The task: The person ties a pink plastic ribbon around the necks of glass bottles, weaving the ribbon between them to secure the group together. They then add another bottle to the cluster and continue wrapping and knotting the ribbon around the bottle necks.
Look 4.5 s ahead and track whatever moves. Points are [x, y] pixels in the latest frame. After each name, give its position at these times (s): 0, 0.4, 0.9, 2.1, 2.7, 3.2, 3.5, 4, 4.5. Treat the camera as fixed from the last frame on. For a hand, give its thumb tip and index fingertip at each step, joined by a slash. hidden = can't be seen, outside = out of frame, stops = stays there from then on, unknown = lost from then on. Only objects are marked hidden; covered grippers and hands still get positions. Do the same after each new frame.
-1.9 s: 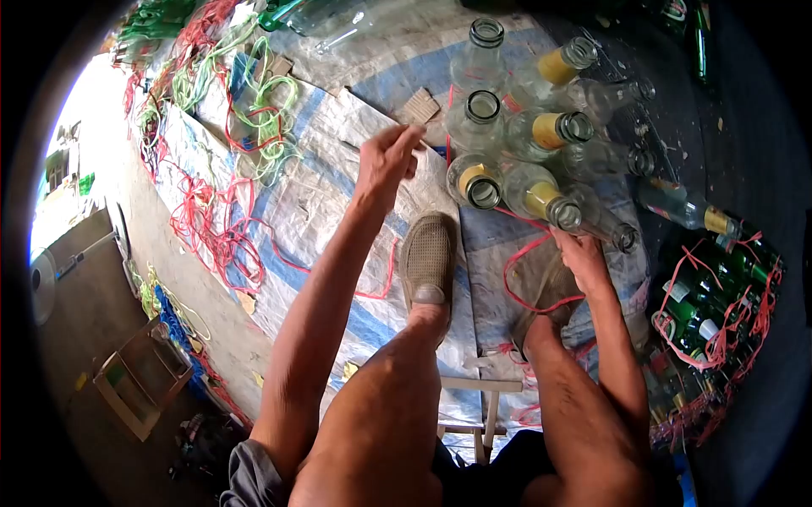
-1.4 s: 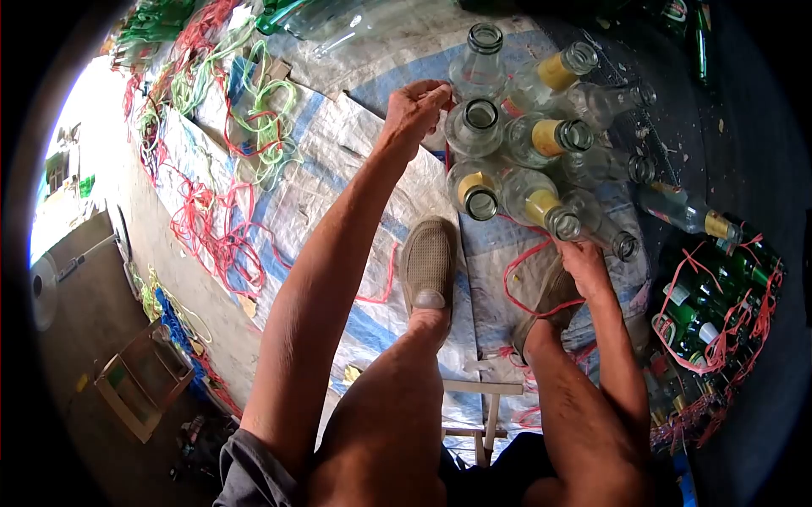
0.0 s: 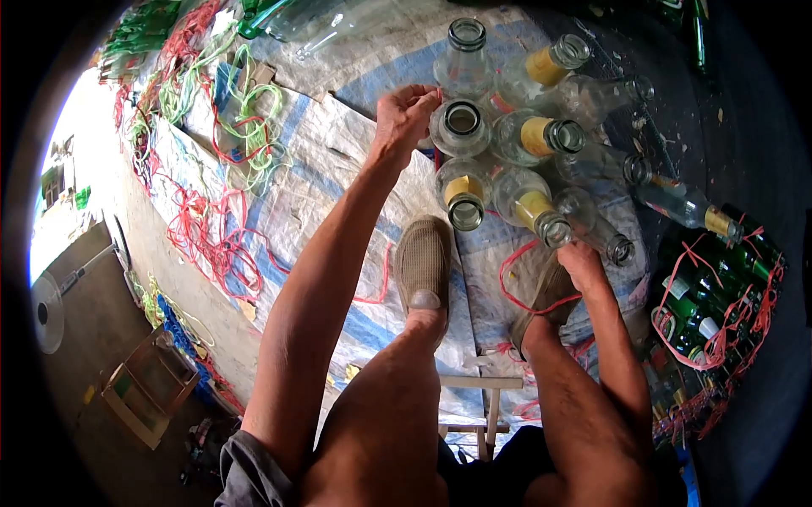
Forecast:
pink plastic ribbon: [525, 247] [533, 246] [536, 242] [540, 233] [552, 231] [551, 231] [549, 234] [559, 234] [565, 232]
left hand: [435, 91]/[440, 94] [429, 133]/[436, 136] [439, 150]/[442, 154] [548, 249]/[545, 259] [550, 234]/[540, 241] [547, 237]/[546, 232] [546, 236]/[547, 229] [556, 237]/[550, 230] [557, 233]/[550, 232]
right hand: [550, 229]/[548, 222] [551, 226]/[550, 224] [549, 224]/[551, 235] [552, 231]/[546, 233] [564, 235]/[559, 239] [563, 238]/[560, 240] [561, 242]/[559, 243] [583, 237]/[574, 245] [599, 250]/[590, 238]

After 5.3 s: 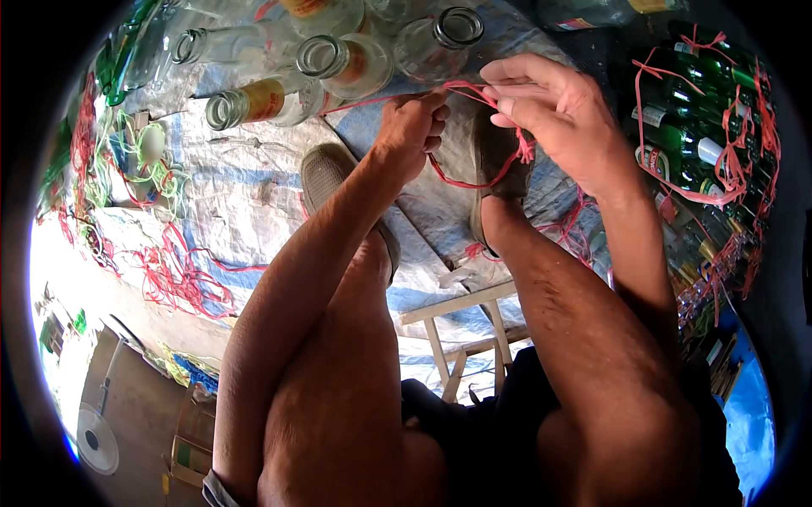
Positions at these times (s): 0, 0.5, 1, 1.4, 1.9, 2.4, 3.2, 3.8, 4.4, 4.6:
left hand: [444, 91]/[433, 107] [446, 94]/[431, 104] [444, 91]/[438, 102] [444, 94]/[430, 103] [450, 91]/[428, 103] [446, 96]/[429, 103] [446, 96]/[430, 100] [430, 92]/[430, 95] stops
right hand: [511, 104]/[488, 76] [516, 74]/[501, 61] [448, 84]/[445, 85] [452, 83]/[446, 83] [455, 105]/[440, 96] [509, 101]/[522, 102] [463, 77]/[457, 76] [455, 73]/[459, 69] [456, 69]/[450, 70] [455, 70]/[449, 71]

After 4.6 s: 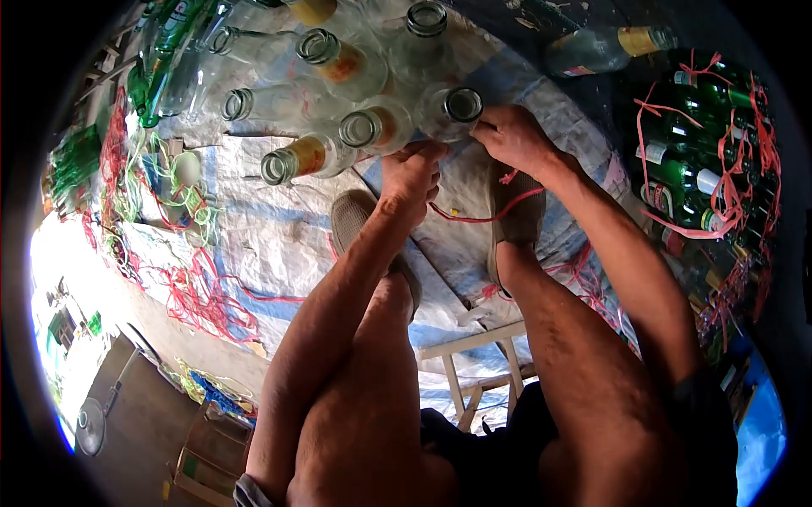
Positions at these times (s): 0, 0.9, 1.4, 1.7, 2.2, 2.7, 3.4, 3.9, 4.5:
left hand: [446, 148]/[447, 152] [448, 148]/[452, 148] [450, 149]/[455, 149] [454, 147]/[458, 149] [457, 148]/[460, 154] [457, 148]/[459, 160] [444, 154]/[450, 162] [445, 155]/[458, 167] [440, 153]/[442, 158]
right hand: [469, 126]/[465, 126] [469, 129]/[468, 125] [472, 141]/[472, 142] [473, 151]/[470, 154] [473, 173]/[480, 180] [454, 145]/[452, 146] stops

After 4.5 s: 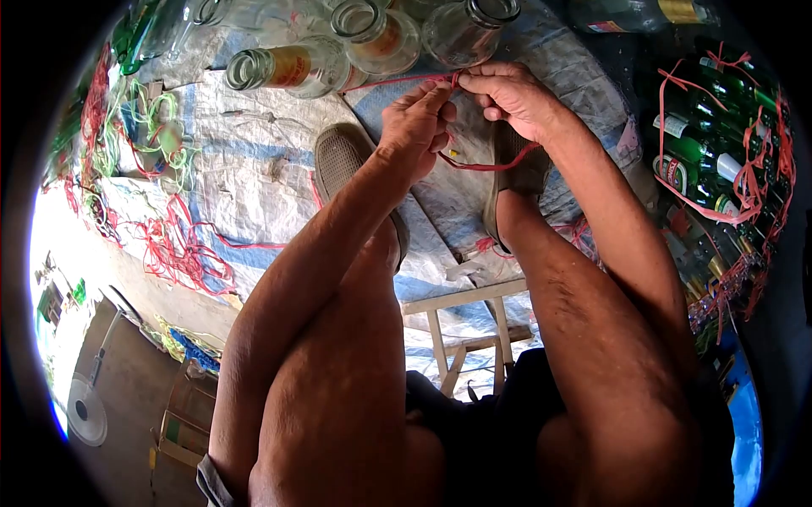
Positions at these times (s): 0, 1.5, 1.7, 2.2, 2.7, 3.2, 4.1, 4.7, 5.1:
left hand: [446, 84]/[447, 91] [456, 89]/[457, 86] [457, 87]/[459, 84] [464, 85]/[465, 79] [469, 84]/[466, 80] [467, 81]/[459, 75] [457, 81]/[460, 79] [462, 83]/[459, 88] [465, 82]/[462, 88]
right hand: [459, 78]/[455, 81] [466, 83]/[455, 85] [465, 83]/[455, 84] [468, 84]/[459, 89] [468, 84]/[458, 90] [467, 84]/[458, 87] [474, 79]/[472, 79] [473, 81]/[462, 84] [475, 80]/[461, 80]

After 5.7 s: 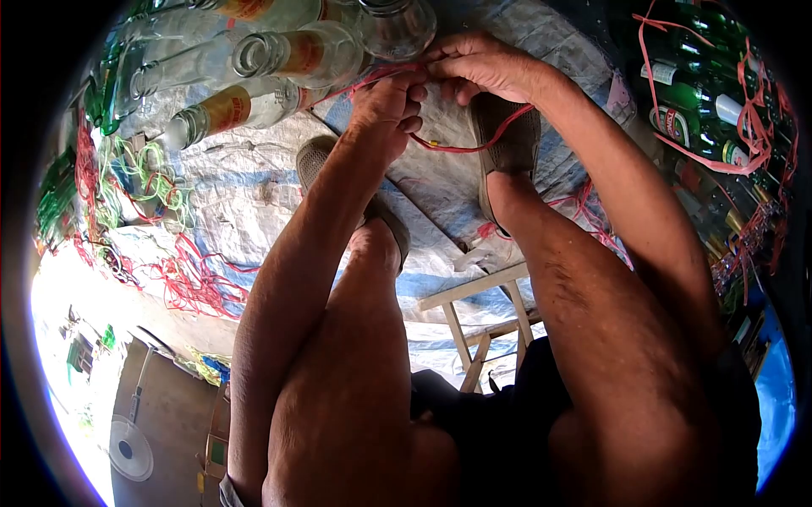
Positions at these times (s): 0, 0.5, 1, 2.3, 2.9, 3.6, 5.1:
left hand: [423, 71]/[414, 77] [424, 72]/[422, 76] [422, 72]/[419, 77] [426, 77]/[420, 86] [416, 81]/[418, 87] [416, 82]/[420, 91] [395, 146]/[389, 134]
right hand: [428, 69]/[416, 69] [427, 70]/[430, 83] [429, 67]/[418, 69] [432, 56]/[437, 65] [426, 39]/[433, 47] [427, 40]/[431, 47] [438, 39]/[445, 50]

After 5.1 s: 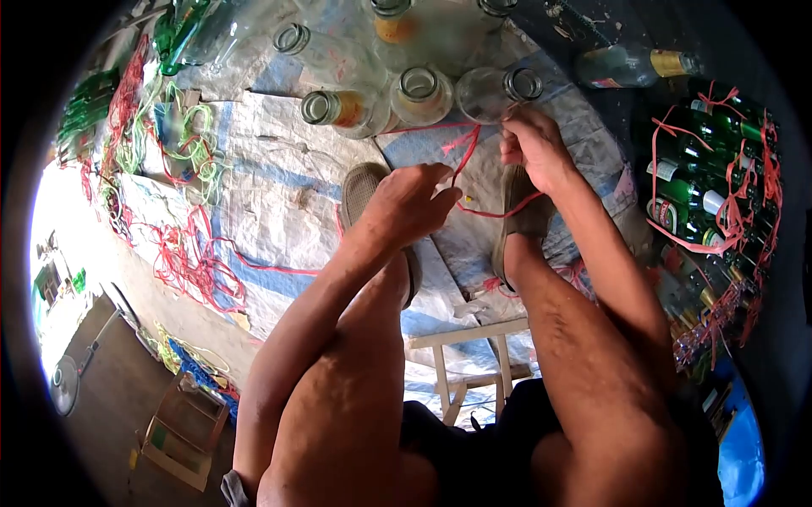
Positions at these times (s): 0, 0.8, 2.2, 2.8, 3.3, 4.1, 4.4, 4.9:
clear glass bottle with yellow label: [421, 95] [421, 95] [426, 102] [425, 114] [420, 109] [425, 116] [421, 115] [419, 113]
left hand: [451, 192]/[447, 181] [449, 121]/[418, 65] [445, 114]/[432, 80] [441, 123]/[431, 95] [439, 132]/[429, 88] [440, 153]/[428, 93] [433, 159]/[423, 92] [429, 156]/[419, 86]
right hand: [504, 114]/[505, 124] [537, 125]/[532, 134] [505, 130]/[513, 103] [495, 141]/[512, 106] [530, 116]/[535, 91] outside outside outside

